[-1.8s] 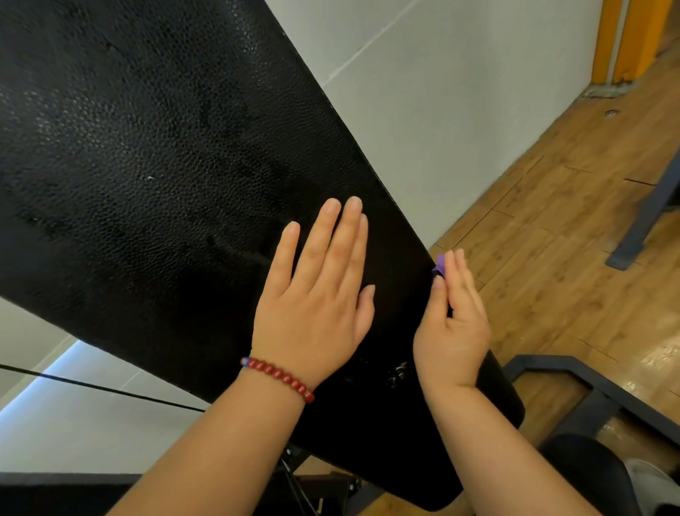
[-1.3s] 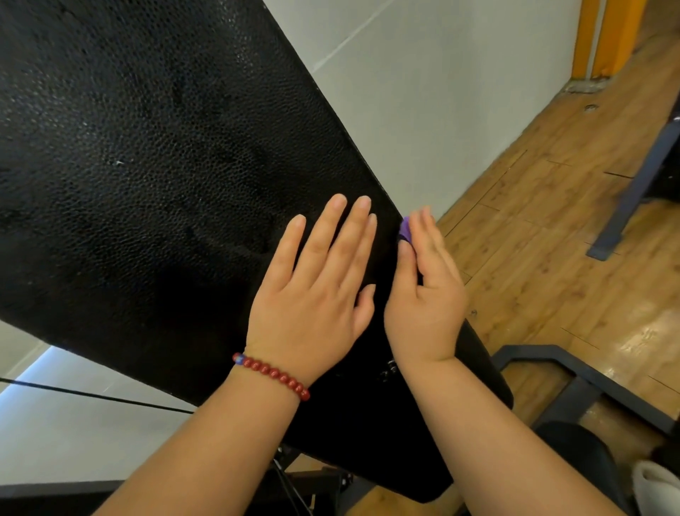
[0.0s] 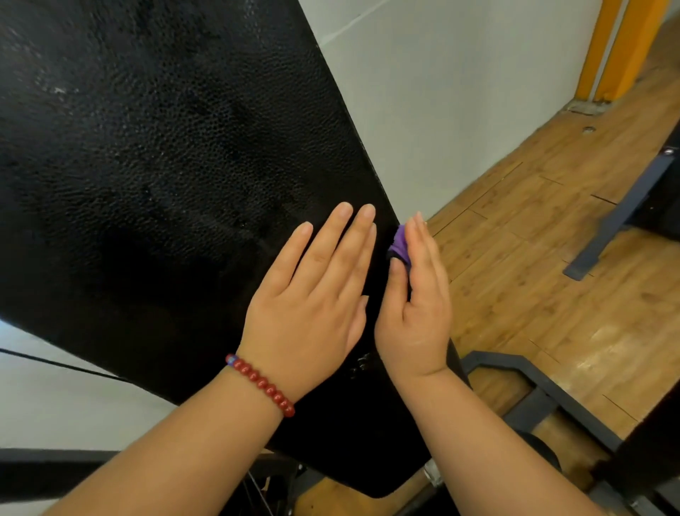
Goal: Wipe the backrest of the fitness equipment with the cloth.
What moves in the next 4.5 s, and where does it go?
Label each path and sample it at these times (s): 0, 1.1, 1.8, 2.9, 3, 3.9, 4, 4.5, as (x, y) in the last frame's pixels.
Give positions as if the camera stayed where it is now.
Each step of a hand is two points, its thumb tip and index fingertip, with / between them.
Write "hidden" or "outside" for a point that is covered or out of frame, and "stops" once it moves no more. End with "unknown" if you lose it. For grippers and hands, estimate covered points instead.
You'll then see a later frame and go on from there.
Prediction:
purple cloth with black trim: (399, 247) (398, 292) (410, 335) (423, 334) (431, 343) (465, 371) (463, 370) (458, 373)
left hand: (363, 282)/(365, 211) (372, 322)/(364, 264) (385, 351)/(356, 300) (391, 372)/(369, 331) (394, 374)/(377, 333) (406, 383)/(415, 345) (409, 384)/(419, 344) (410, 391)/(424, 353)
right hand: (397, 261)/(410, 221) (408, 297)/(401, 262) (424, 337)/(410, 313) (426, 342)/(441, 304) (433, 353)/(447, 317) (462, 377)/(480, 352) stops

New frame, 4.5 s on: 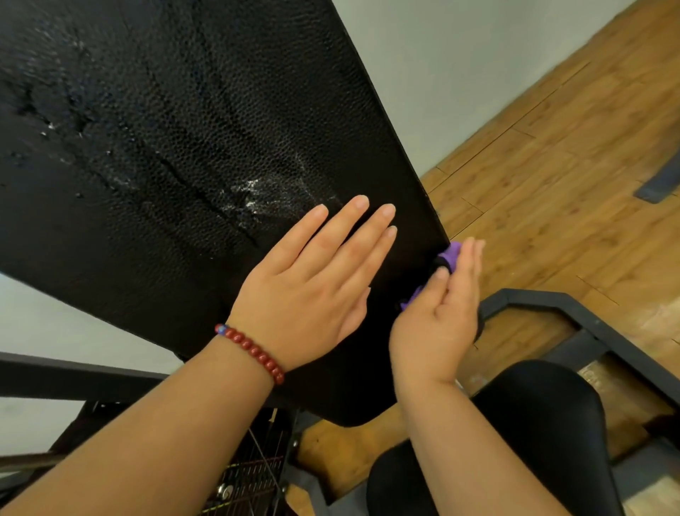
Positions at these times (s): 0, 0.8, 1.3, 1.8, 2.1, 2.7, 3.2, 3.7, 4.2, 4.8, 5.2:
purple cloth with black trim: (446, 261) (465, 280) (464, 277) (480, 296) (469, 287) (472, 307) (467, 318) (440, 322) (442, 325) (409, 365) (411, 369)
left hand: (360, 273)/(380, 211) (383, 272)/(405, 212) (403, 278)/(426, 218) (406, 279)/(426, 221) (405, 280)/(426, 223) (363, 320)/(387, 267) (371, 321)/(392, 268) (368, 326)/(390, 272) (357, 338)/(380, 287) (358, 338)/(384, 289) (359, 340)/(385, 293)
right hand: (447, 271)/(478, 235) (458, 281)/(485, 257) (461, 279)/(475, 253) (480, 301)/(489, 277) (465, 294)/(486, 266) (467, 318)/(490, 290) (458, 327)/(492, 302) (428, 335)/(462, 302) (430, 337)/(461, 308) (400, 373)/(435, 346) (405, 378)/(441, 353)

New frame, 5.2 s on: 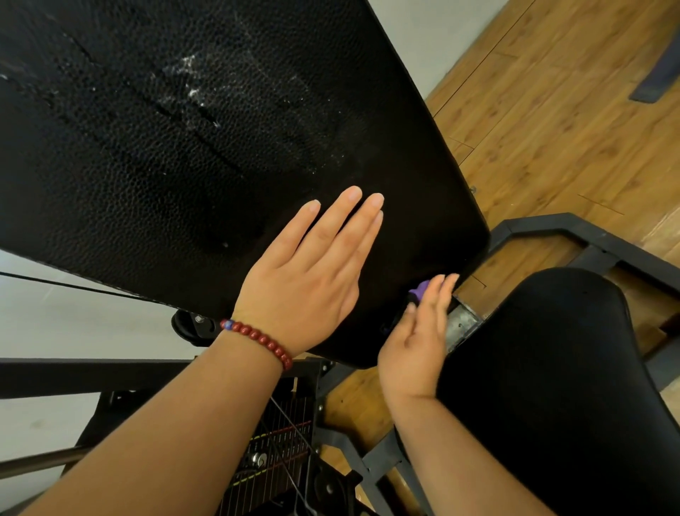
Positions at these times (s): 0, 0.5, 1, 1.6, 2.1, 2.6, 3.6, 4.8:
purple cloth with black trim: (419, 291) (464, 260) (434, 261) (402, 239) (363, 223) (363, 232) (314, 189) (237, 141)
left hand: (357, 261)/(377, 201) (361, 261)/(378, 200) (359, 266)/(377, 205) (337, 263)/(318, 203) (336, 260)/(312, 205) (334, 257)/(292, 203) (306, 246)/(247, 196) (245, 227)/(146, 165)
right hand: (414, 302)/(448, 268) (455, 272)/(483, 242) (426, 272)/(459, 237) (407, 271)/(371, 251) (386, 244)/(341, 234) (386, 239)/(346, 242) (334, 205)/(292, 209) (255, 171)/(224, 178)

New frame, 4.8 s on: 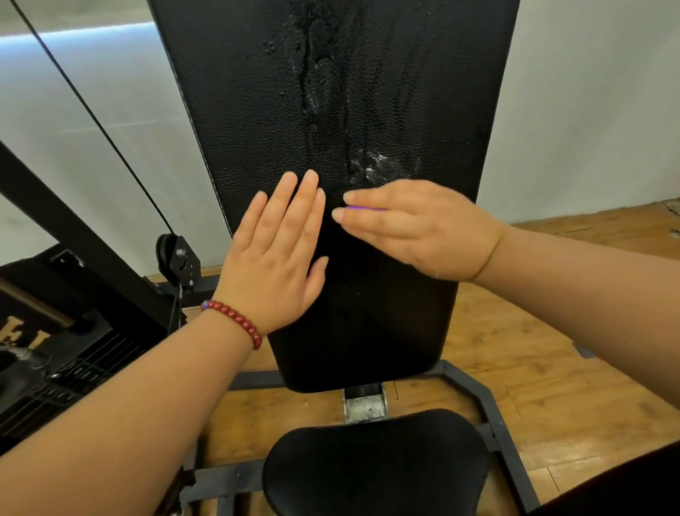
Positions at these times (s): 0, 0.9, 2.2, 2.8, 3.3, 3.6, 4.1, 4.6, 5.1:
purple cloth with black trim: (367, 209) (354, 162) (350, 183) (358, 104) (354, 49) (354, 80) outside outside outside
left hand: (324, 247)/(314, 182) (328, 237)/(324, 169) (318, 163)/(307, 76) (322, 166)/(306, 74) (322, 166)/(308, 74) (310, 92)/outside (311, 73)/outside (313, 75)/outside outside
right hand: (364, 230)/(341, 216) (366, 189)/(340, 168) (366, 201)/(339, 186) (370, 129)/(338, 118) (369, 77)/(334, 66) (367, 105)/(334, 94) (367, 6)/outside (368, 5)/outside (360, 15)/(322, 8)

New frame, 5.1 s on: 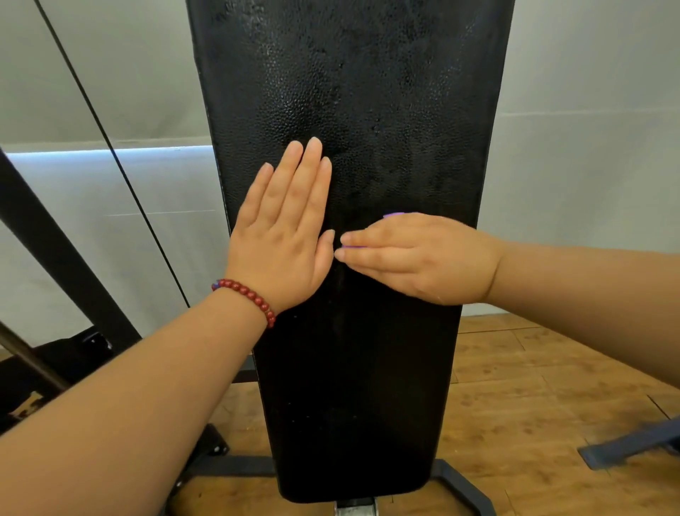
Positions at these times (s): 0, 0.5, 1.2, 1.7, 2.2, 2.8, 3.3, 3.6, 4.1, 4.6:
purple cloth with black trim: (391, 217) (356, 180) (406, 158) (356, 93) outside (396, 8) outside hidden hidden hidden
left hand: (325, 217)/(315, 151) (327, 218)/(317, 151) (310, 158)/(304, 75) (312, 156)/(305, 74) (301, 79)/outside (303, 78)/outside outside outside outside outside
right hand: (365, 257)/(341, 241) (368, 205)/(342, 193) (372, 209)/(351, 202) (367, 118)/(343, 115) (370, 11)/(340, 15) (364, 72)/(330, 60) (361, 13)/(330, 9) outside outside outside

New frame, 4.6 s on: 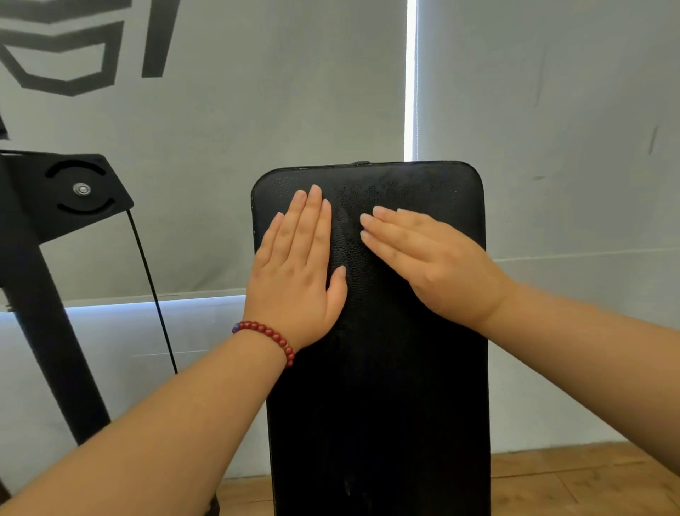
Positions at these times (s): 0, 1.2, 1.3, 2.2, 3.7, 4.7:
purple cloth with black trim: hidden hidden (343, 203) (303, 185) (288, 183) (274, 197)
left hand: (337, 258)/(317, 195) (336, 262)/(316, 199) (336, 262)/(314, 200) (292, 141)/(294, 154) (264, 177)/(279, 150) (261, 186)/(279, 167)
right hand: (394, 243)/(367, 226) (367, 192)/(333, 181) (362, 206)/(326, 184) (291, 134)/(296, 141) (315, 169)/(298, 153) (287, 213)/(276, 187)

